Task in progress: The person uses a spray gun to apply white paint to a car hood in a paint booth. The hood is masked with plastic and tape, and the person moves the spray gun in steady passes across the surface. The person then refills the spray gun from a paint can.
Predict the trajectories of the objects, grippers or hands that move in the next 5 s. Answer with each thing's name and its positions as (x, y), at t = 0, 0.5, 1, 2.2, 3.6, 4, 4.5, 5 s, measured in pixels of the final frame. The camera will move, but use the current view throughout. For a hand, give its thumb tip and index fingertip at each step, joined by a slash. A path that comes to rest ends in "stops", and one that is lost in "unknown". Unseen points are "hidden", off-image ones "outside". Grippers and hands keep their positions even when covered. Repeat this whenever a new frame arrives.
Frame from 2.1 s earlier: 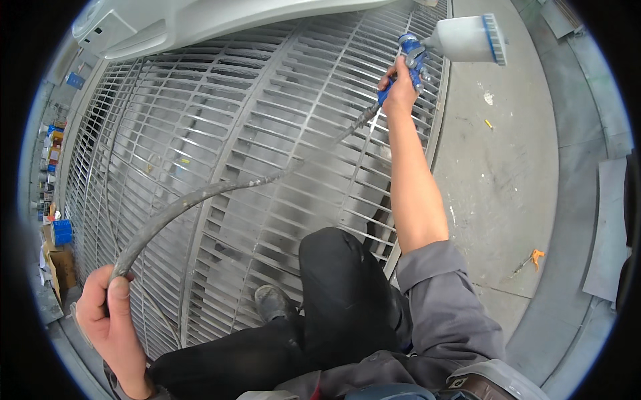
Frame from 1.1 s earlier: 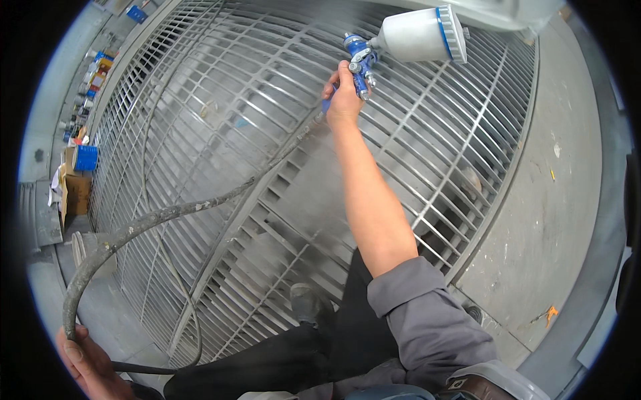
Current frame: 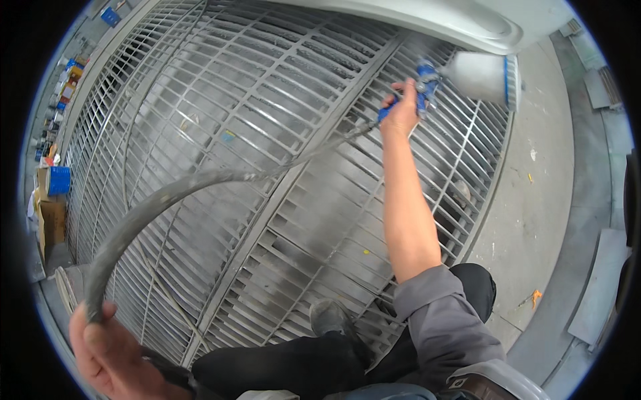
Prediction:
blue spray gun with white paint cup: (429, 79) (618, 119) hidden hidden hidden hidden hidden hidden
gray air hose: (180, 188) (431, 108) (512, 142) (584, 164) (593, 134) (594, 142) (597, 135) (595, 142)
left hand: (88, 315)/(103, 293) (324, 190)/(305, 181) (510, 241)/(495, 243) (577, 224)/(576, 219) (598, 193)/(595, 187) (595, 199)/(594, 193) (599, 186)/(597, 179) (595, 194)/(593, 188)
right hand: (414, 79)/(405, 86) (608, 113)/(605, 114) unknown

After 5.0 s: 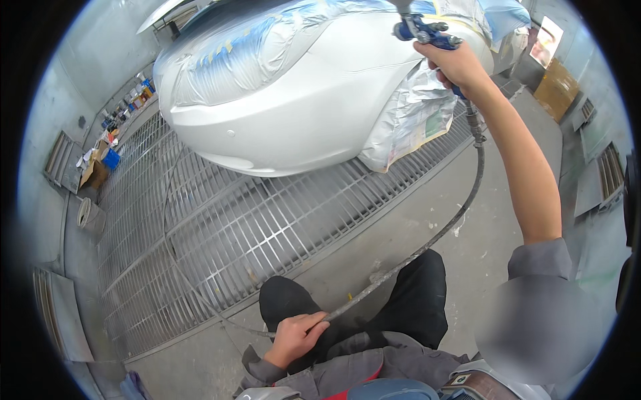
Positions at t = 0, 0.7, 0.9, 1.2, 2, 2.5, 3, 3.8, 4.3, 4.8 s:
blue spray gun with white paint cup: (416, 28) (268, 90) (334, 65) (431, 60) (486, 81) (409, 51) (492, 81) (275, 139) (374, 133) (459, 119)
gray air hose: (399, 267) (360, 293) (372, 289) (413, 276) (417, 256) (412, 266) (424, 244) (351, 274) (375, 282) (402, 266)
left hand: (325, 325)/(324, 317) (309, 340)/(306, 333) (312, 339)/(309, 332) (336, 327)/(334, 321) (339, 313)/(334, 307) (346, 317)/(343, 311) (352, 294)/(347, 288) (323, 301)/(309, 303) (345, 303)/(332, 305) (361, 292)/(349, 292)
right hand: (413, 44)/(428, 59) (273, 115)/(285, 119) (338, 89)/(351, 102) (429, 78)/(440, 92) (476, 89)/(476, 98) (415, 71)/(421, 85) (481, 91)/(485, 104) (277, 166)/(285, 161) (368, 152)/(376, 165) (446, 130)/(450, 143)

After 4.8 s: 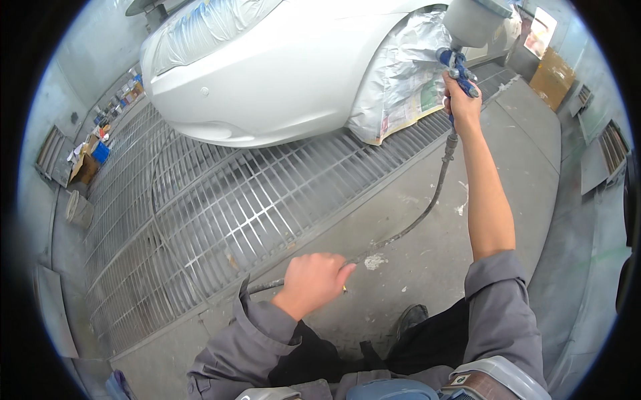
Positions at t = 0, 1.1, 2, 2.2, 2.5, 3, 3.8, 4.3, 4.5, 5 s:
blue spray gun with white paint cup: (455, 60) (332, 102) (352, 123) (305, 139) (302, 141) (393, 122) (305, 162) (367, 146) (386, 142) (343, 162)
gray air hose: (403, 233) (352, 239) (355, 236) (327, 236) (320, 240) (365, 231) (311, 242) (335, 241) (343, 239) (335, 241)
left hand: (351, 268)/(337, 270) (337, 267)/(320, 274) (351, 260)/(332, 265) (337, 262)/(319, 269) (333, 263)/(317, 270) (356, 258)/(339, 265) (337, 260)/(319, 271) (350, 265)/(336, 266) (362, 261)/(341, 270) (342, 260)/(330, 258)
right hand: (442, 73)/(448, 88) (327, 122)/(337, 133) (346, 142)/(353, 144) (299, 155)/(306, 151) (299, 157)/(308, 158) (383, 141)/(387, 145) (298, 173)/(306, 176) (357, 161)/(361, 166) (379, 154)/(381, 164) (338, 175)/(341, 176)

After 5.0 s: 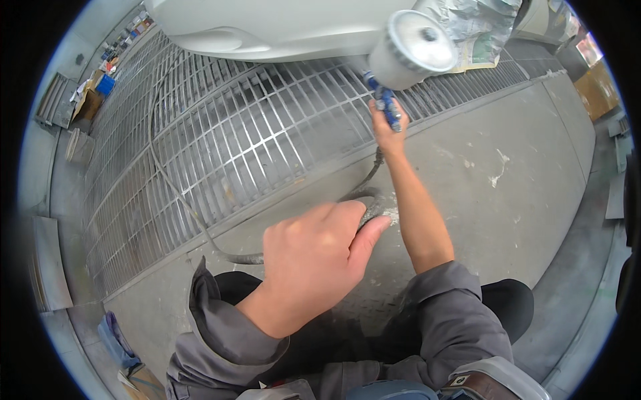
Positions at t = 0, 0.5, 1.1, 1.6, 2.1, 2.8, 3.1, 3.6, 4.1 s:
blue spray gun with white paint cup: (381, 89) (342, 93) (430, 90) (295, 114) (417, 95) (294, 128) (384, 98) (493, 55) (477, 47)
gray air hose: (366, 192) (359, 188) (374, 170) (307, 160) (310, 145) (279, 147) (316, 131) (396, 173) (452, 238)
left hand: (372, 223)/(355, 217) (358, 221)/(341, 210) (364, 204)/(343, 191) (313, 183)/(295, 175) (285, 166)/(268, 155) (224, 141)/(223, 150) (265, 128)/(254, 138) (338, 175)/(320, 170) (452, 276)/(433, 279)
right hand: (371, 104)/(375, 106) (331, 108)/(335, 112) (410, 95)/(410, 105) (290, 124)/(294, 130) (400, 99)/(398, 111) (284, 131)/(284, 133) (371, 103)/(366, 112) (487, 56)/(480, 53) (486, 59)/(476, 60)

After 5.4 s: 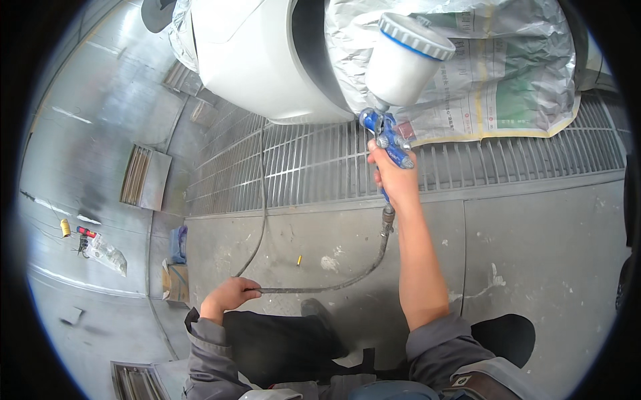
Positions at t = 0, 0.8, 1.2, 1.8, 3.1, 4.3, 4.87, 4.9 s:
blue spray gun with white paint cup: (382, 123) (377, 117) (385, 149) (388, 157) (381, 155) (56, 268) (48, 188) (52, 181)
gray air hose: (320, 289) (316, 282) (310, 282) (281, 274) (249, 258) (182, 308) hidden hidden
left hand: (259, 295)/(258, 289) (254, 288)/(250, 284) (249, 285)/(245, 279) (240, 276)/(230, 274) (217, 263)/(215, 270) (170, 307)/(171, 301) (119, 255)/(124, 254) (118, 252)/(123, 251)
right hand: (369, 140)/(371, 149) (363, 137)/(366, 148) (373, 162)/(376, 173) (373, 167)/(374, 173) (372, 159)/(370, 164) (63, 270)/(56, 228) (43, 207)/(47, 178) (46, 199)/(51, 171)

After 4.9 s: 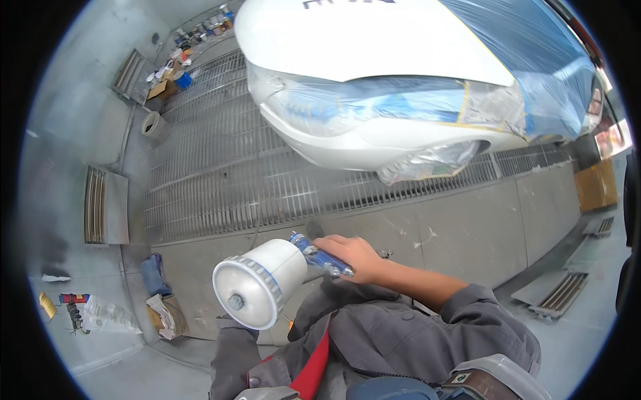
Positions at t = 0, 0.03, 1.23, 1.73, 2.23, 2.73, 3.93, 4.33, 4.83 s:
blue spray gun with white paint cup: (309, 252) (300, 244) (254, 2) (250, 17) (256, 0) (229, 17) (313, 16) (248, 28) (261, 42)
gray air hose: hidden hidden (217, 196) (182, 152) (189, 141) (176, 150) (205, 149) (181, 155) (183, 159)
left hand: (265, 290)/(259, 288) (262, 288)/(256, 286) (160, 162)/(161, 161) (149, 117)/(153, 118) (169, 112)/(173, 113) (164, 119)/(169, 120) (177, 124)/(181, 125) (168, 123)/(173, 123) (168, 127)/(173, 127)
right hand: (332, 267)/(314, 242) (323, 261)/(305, 235) (239, 24)/(257, 28) (240, 27)/(245, 34) (245, 8)/(253, 15) (221, 25)/(228, 30) (303, 25)/(308, 36) (236, 37)/(243, 45) (249, 52)/(253, 61)

